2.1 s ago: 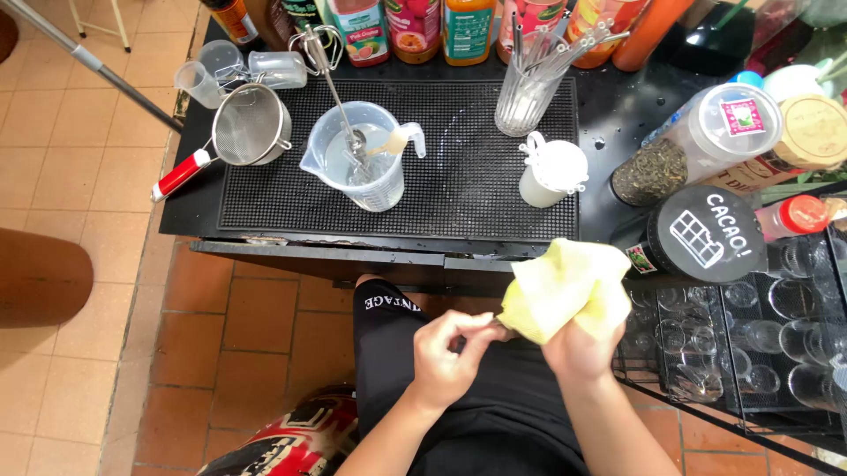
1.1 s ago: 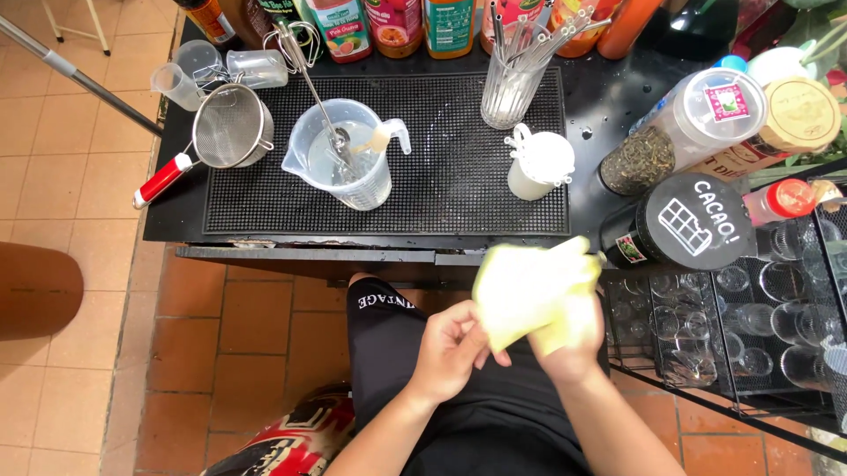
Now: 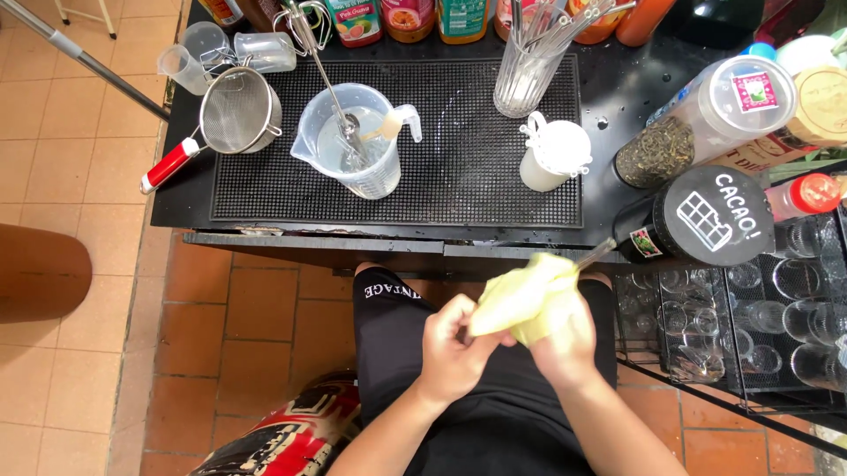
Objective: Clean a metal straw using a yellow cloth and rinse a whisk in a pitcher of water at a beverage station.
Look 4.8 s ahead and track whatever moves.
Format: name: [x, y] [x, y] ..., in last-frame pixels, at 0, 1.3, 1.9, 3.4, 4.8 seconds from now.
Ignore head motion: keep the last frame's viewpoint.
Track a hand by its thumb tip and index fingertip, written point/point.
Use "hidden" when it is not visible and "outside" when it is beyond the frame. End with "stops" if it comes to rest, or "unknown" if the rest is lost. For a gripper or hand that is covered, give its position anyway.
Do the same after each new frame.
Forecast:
yellow cloth: [527, 299] [557, 269] [494, 299] [485, 320] [529, 348]
thin drinking straw: [543, 288] [533, 305] [529, 285] [463, 304] [508, 87]
left hand: [502, 324]/[489, 329] [483, 315]/[491, 322] [490, 319]/[490, 307] [424, 274]/[423, 262] [479, 73]/[469, 51]
right hand: [561, 293]/[513, 282] [593, 274]/[572, 241] [499, 305]/[487, 303] [483, 323]/[457, 317] [554, 321]/[521, 311]

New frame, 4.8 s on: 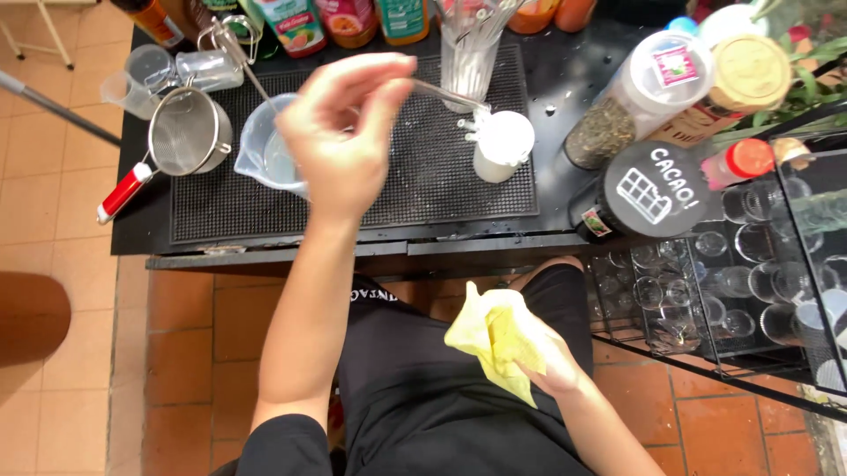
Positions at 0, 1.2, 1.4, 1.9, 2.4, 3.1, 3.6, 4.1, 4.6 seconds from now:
yellow cloth: [498, 338] [497, 315] [500, 316] [500, 316] [499, 314] [502, 315] [491, 320] stops
thin drinking straw: hidden hidden [314, 162] [303, 149] [215, 142] [247, 149] [215, 111] [216, 124] [245, 133]
left hand: [393, 75]/[380, 56] [291, 149]/[287, 137] [322, 154]/[318, 141] [298, 119]/[295, 115] [216, 124]/[189, 111] [262, 143]/[248, 136] [228, 107]/[218, 101] [218, 116]/[207, 111] [224, 135]/[249, 114]

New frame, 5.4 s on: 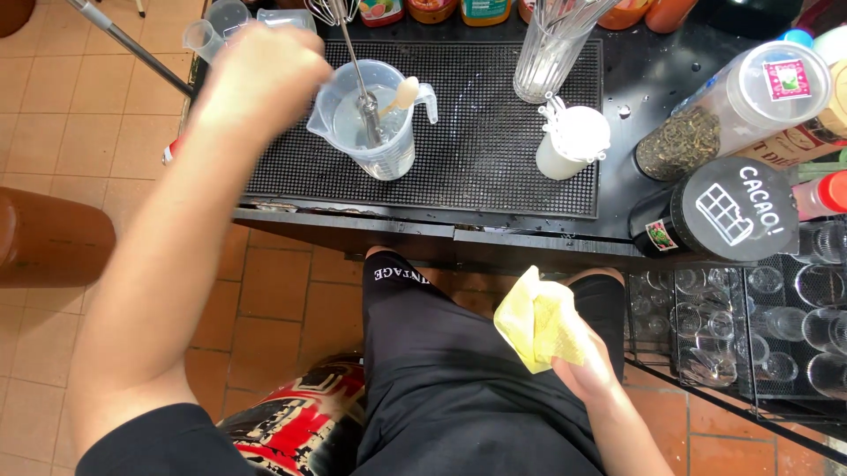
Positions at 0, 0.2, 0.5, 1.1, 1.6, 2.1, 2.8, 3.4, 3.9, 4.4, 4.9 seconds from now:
yellow cloth: [540, 321] [537, 319] [529, 318] [532, 314] [538, 301] [528, 261] [531, 243] [545, 240] [559, 247] [522, 265] [558, 247]
thin drinking straw: [301, 77] [297, 74] [288, 101] [300, 98] [302, 105] [424, 163] [542, 243] [529, 260] [530, 257] [537, 250] [537, 265]
left hand: [296, 82]/[315, 82] [265, 77]/[285, 79] [262, 106]/[280, 104] [285, 103]/[297, 91] [286, 116]/[294, 97] [415, 198]/[419, 168] [503, 270]/[502, 266] [494, 279]/[521, 307] [501, 285]/[502, 272] [507, 292]/[520, 285] [511, 301]/[521, 291]
right hand: [571, 313]/[542, 296] [567, 310]/[540, 295] [558, 302]/[531, 288] [560, 304]/[531, 289] [563, 289]/[531, 280] [557, 248]/[534, 231] [545, 237]/[528, 227] [567, 226]/[536, 218] [589, 223]/[561, 212] [542, 257]/[524, 244] [580, 231]/[563, 217]

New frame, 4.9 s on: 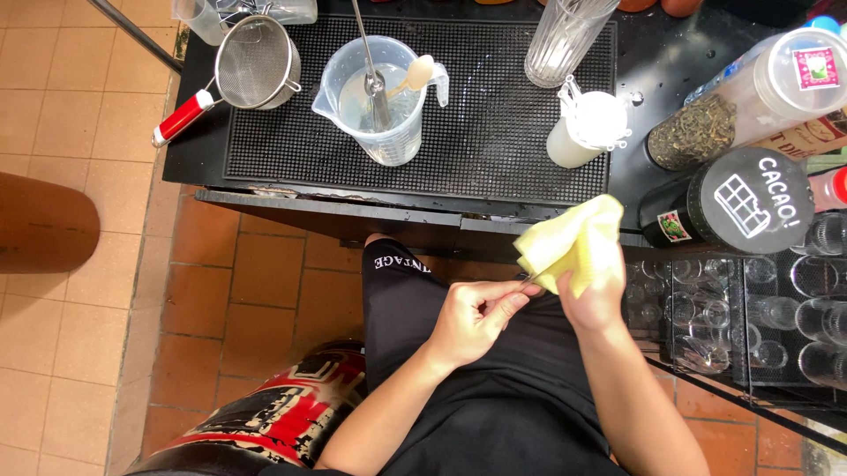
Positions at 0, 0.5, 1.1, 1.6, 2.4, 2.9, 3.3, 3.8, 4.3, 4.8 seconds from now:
yellow cloth: [573, 243] [554, 262] [504, 271] [521, 262] [647, 190] [675, 172] [613, 224] [569, 252] [495, 276] [551, 264]
thin drinking straw: [552, 262] [551, 260] [536, 246] [547, 239] [647, 201] [716, 143] [625, 198] [556, 264] [531, 253] [547, 265]
left hand: [525, 299]/[534, 288] [520, 295]/[527, 279] [506, 285]/[501, 288] [512, 280]/[514, 272] [515, 301]/[513, 261] [515, 302]/[515, 265] [504, 286]/[508, 256] [520, 296]/[504, 308] [494, 286]/[507, 289] [502, 296]/[493, 326]
right hand: [597, 228]/[579, 213] [580, 238]/[554, 230] [518, 272]/[509, 286] [524, 276]/[526, 297] [653, 177]/[652, 172] [684, 152]/[683, 145] [613, 207]/[607, 190] [577, 228]/[562, 209] [508, 280]/[496, 277] [572, 248]/[545, 236]

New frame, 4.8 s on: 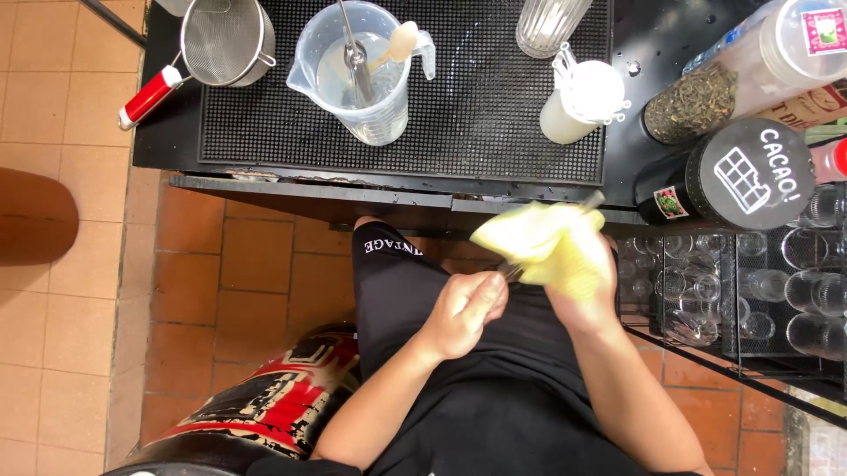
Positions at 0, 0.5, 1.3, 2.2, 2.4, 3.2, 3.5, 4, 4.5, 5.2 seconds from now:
yellow cloth: [547, 243] [575, 232] [542, 258] [608, 256] [564, 267] [570, 251] [547, 260] [511, 298] [487, 294] [487, 293]
thin drinking straw: [543, 245] [545, 257] [551, 233] [576, 273] [571, 272] [567, 256] [577, 240] [502, 279] [501, 283] [502, 289]
left hand: [496, 279]/[488, 310] [512, 285]/[489, 304] [518, 274]/[505, 291] [535, 294]/[520, 322] [526, 285]/[520, 314] [530, 287]/[511, 296] [511, 292]/[506, 285] [478, 249]/[493, 217] [472, 264]/[467, 246] [478, 268]/[473, 253]
right hand: [569, 226]/[540, 215] [608, 209]/[578, 195] [549, 246]/[532, 231] [626, 256]/[599, 251] [604, 260]/[562, 246] [570, 251]/[557, 241] [547, 253]/[528, 264] [521, 280]/[505, 301] [499, 303]/[485, 303] [496, 308]/[473, 296]

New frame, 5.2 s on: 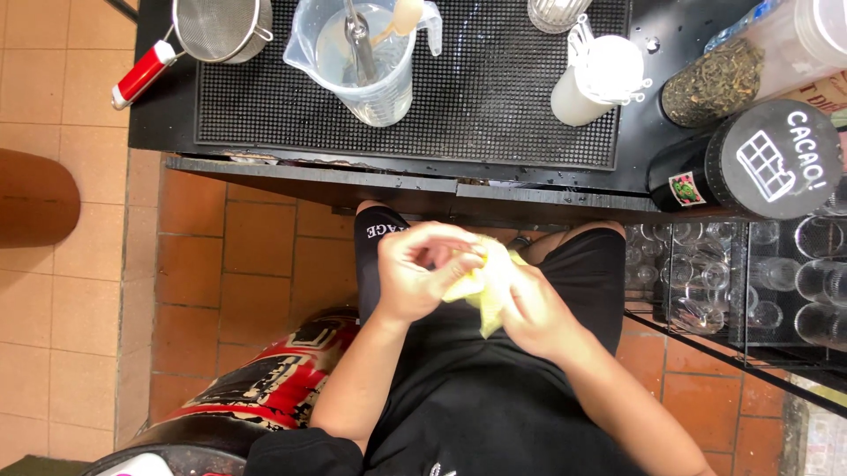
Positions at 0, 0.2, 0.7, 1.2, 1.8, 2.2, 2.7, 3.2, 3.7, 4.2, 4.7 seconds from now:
yellow cloth: [484, 280] [484, 285] [489, 292] [488, 310] [485, 317] [481, 309] [495, 309] [493, 270] [506, 299] [503, 286] [514, 293]
thin drinking straw: [500, 278] [464, 262] [506, 284] [487, 282] [465, 280] [479, 281] [498, 281] [491, 252] [509, 275] hidden hidden
left hand: [476, 256]/[470, 240] [423, 227]/[419, 208] [478, 269]/[477, 256] [479, 270]/[489, 256] [418, 238]/[421, 234] [475, 269]/[476, 254] [472, 248]/[479, 241] [461, 209]/[460, 204] [483, 241]/[479, 226] [497, 240]/[499, 227] [505, 255]/[510, 234]
right hand: [494, 297]/[470, 284] [498, 300]/[489, 296] [494, 296]/[477, 290] [501, 288]/[478, 291] [489, 298]/[470, 307] [489, 288]/[464, 285] [504, 296]/[486, 298] [511, 287]/[498, 284] [511, 284]/[496, 300] [516, 266]/[497, 279] [516, 274]/[498, 283]

